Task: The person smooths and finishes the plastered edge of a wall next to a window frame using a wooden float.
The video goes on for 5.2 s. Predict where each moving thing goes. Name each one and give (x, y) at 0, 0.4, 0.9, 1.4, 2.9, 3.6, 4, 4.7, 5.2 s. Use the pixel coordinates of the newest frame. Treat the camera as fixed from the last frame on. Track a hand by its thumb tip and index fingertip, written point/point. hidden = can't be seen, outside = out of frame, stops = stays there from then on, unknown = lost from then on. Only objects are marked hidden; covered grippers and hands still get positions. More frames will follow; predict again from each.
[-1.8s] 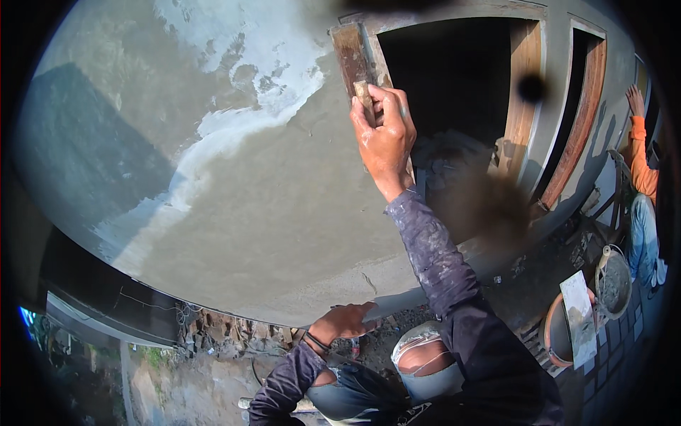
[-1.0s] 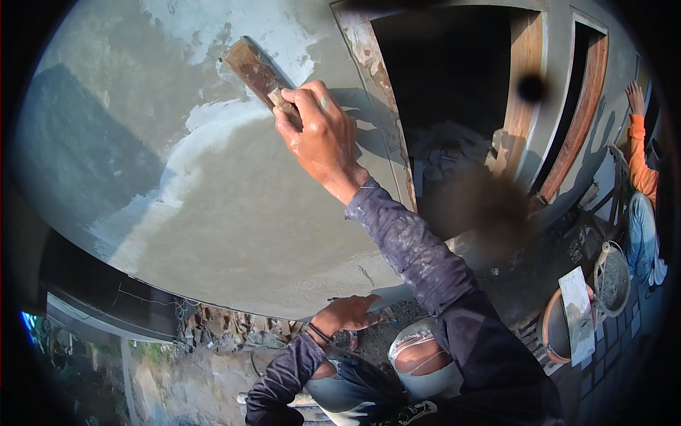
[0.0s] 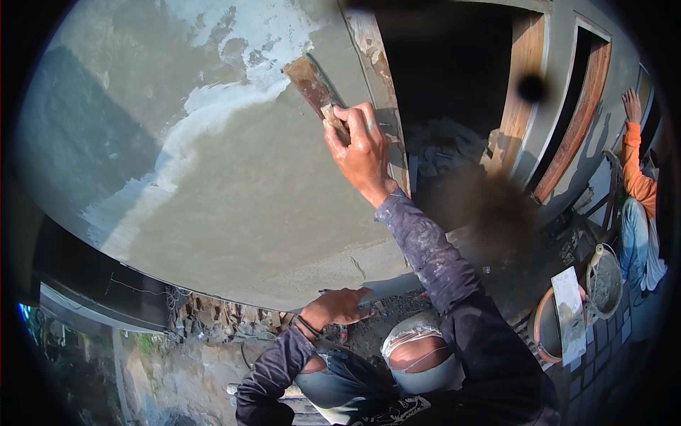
wooden plastering float: (327, 109) (390, 98) (387, 94) (394, 136) (359, 125) (389, 117) (392, 90) (392, 120) (404, 175)
left hand: (372, 310)/(369, 291) (371, 310)/(367, 288) (374, 310)/(369, 291) (374, 317)/(370, 296) (372, 326)/(370, 301) (334, 364)/(312, 328) (305, 395)/(275, 371) (309, 392)/(273, 368) (300, 399)/(273, 375)
right hand: (329, 125)/(339, 111) (391, 84)/(392, 70) (384, 79)/(385, 66) (392, 121)/(394, 109) (358, 137)/(369, 130) (395, 116)/(397, 105) (385, 71)/(385, 60) (387, 101)/(387, 87) (403, 173)/(406, 160)

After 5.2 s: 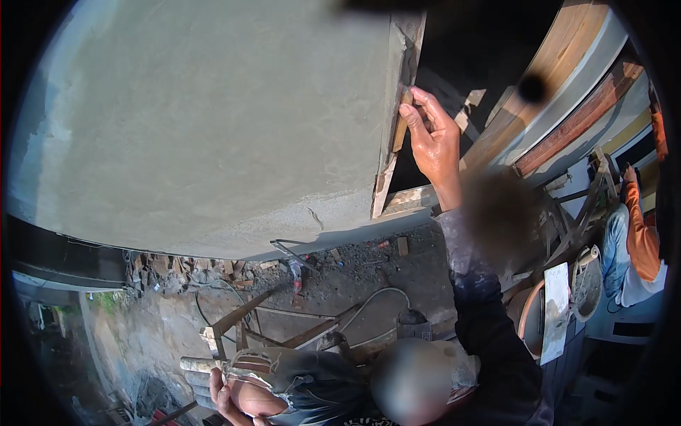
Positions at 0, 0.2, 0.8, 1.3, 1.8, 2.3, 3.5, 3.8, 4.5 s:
wooden plastering float: (400, 109) (387, 142) (381, 198) (382, 219) (368, 114) (303, 95) outside outside outside
left hand: (256, 416)/(218, 381) outside/(257, 421) (251, 418)/(213, 387) (245, 423)/(207, 385) (249, 421)/(213, 380) (241, 410)/(208, 380) (243, 411)/(215, 378) (228, 424)/(205, 387) unknown
right hand: (401, 106)/(405, 89) (391, 140)/(394, 126) (391, 199)/(391, 190) (397, 208)/(388, 200) (358, 139)/(377, 127) (321, 123)/(332, 102) outside (350, 25)/(373, 5) outside

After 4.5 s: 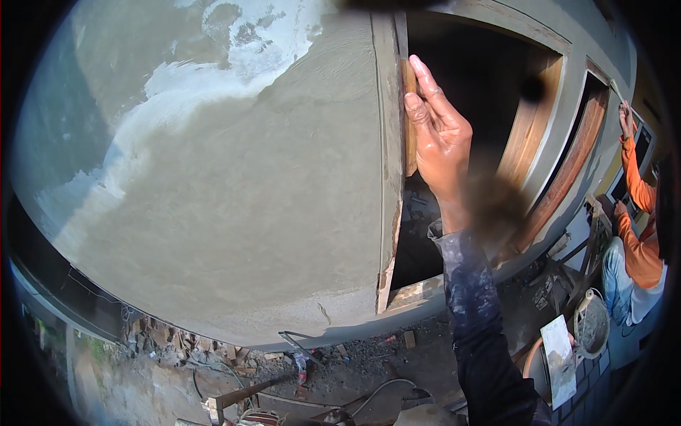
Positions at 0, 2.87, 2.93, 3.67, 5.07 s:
wooden plastering float: (404, 101) (345, 213) (376, 200) (396, 194) (388, 259)
right hand: (410, 91)/(414, 58) (348, 230)/(360, 217) (359, 223)/(373, 211) (386, 202)/(395, 181) (392, 262)/(395, 250)

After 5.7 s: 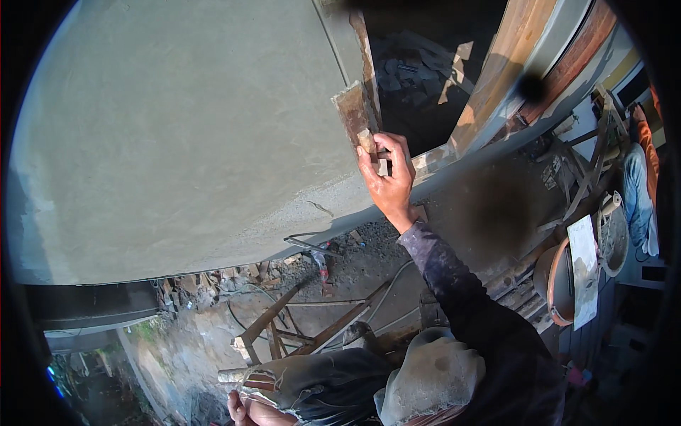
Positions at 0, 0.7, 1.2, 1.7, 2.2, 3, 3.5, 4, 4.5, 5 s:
wooden plastering float: (361, 130) (272, 128) (297, 112) (364, 47) (372, 100) (365, 130) (294, 92) (256, 157) (411, 201) (398, 154)
left hand: outside/(240, 408) outside/(251, 423) (267, 425)/(237, 397) outside/(256, 421) outside outside/(228, 402) outside/(236, 399) outside/(238, 404) unknown
right hand: (361, 148)/(373, 132) (297, 142)/(297, 125) (313, 128)/(316, 98) (370, 39)/(369, 13) (378, 105)/(380, 89) (358, 142)/(370, 132) (299, 119)/(309, 102) (284, 167)/(281, 148) (417, 201)/(419, 186) (402, 160)/(405, 145)

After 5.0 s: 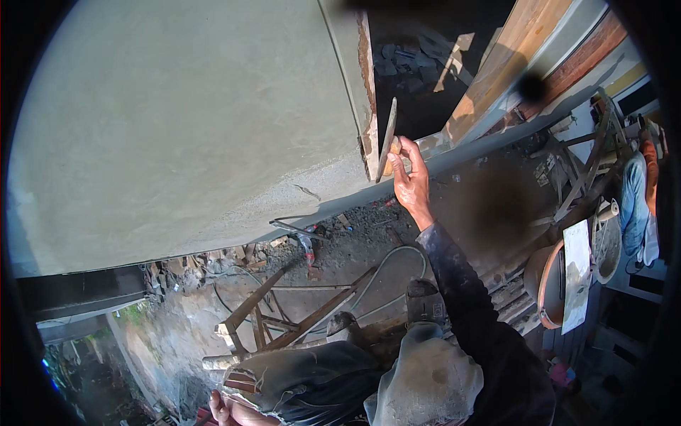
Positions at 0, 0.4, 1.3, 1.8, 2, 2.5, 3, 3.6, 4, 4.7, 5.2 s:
wooden plastering float: (388, 142) (418, 31) (426, 113) (358, 172) (350, 170) (354, 169) (352, 160) (348, 149) (346, 138) (352, 150) (358, 135)
right hand: (393, 149)/(396, 133) (454, 45)/(423, 18) (461, 118)/(422, 103) (362, 181)/(371, 169) (347, 175)/(357, 164) (349, 173)/(359, 163) (347, 164)/(355, 155) (339, 160)/(349, 150) (336, 152)/(350, 142) (341, 153)/(355, 147) (343, 143)/(360, 135)

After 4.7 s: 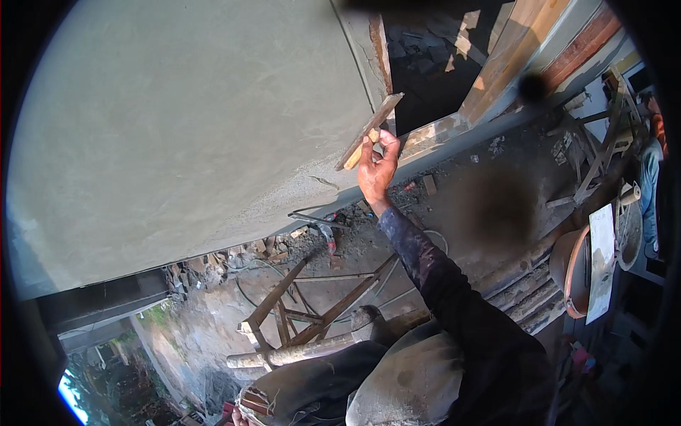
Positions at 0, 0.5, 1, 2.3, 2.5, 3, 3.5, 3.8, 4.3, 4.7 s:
wooden plastering float: (367, 134) (372, 118) (398, 156) (383, 98) (380, 98) (379, 93) (382, 67) (401, 67) (331, 135) (321, 124)
left hand: outside/(228, 411) outside/(230, 412) outside/(236, 413) outside/(250, 419) outside outside outside outside outside/(225, 417) outside/(222, 413)
right hand: (356, 138)/(369, 131) (357, 128)/(373, 118) (399, 168)/(404, 159) (389, 108)/(391, 90) (388, 107)/(389, 89) (386, 104)/(388, 85) (384, 79)/(383, 54) (404, 80)/(408, 57) (338, 149)/(343, 138) (324, 144)/(335, 130)

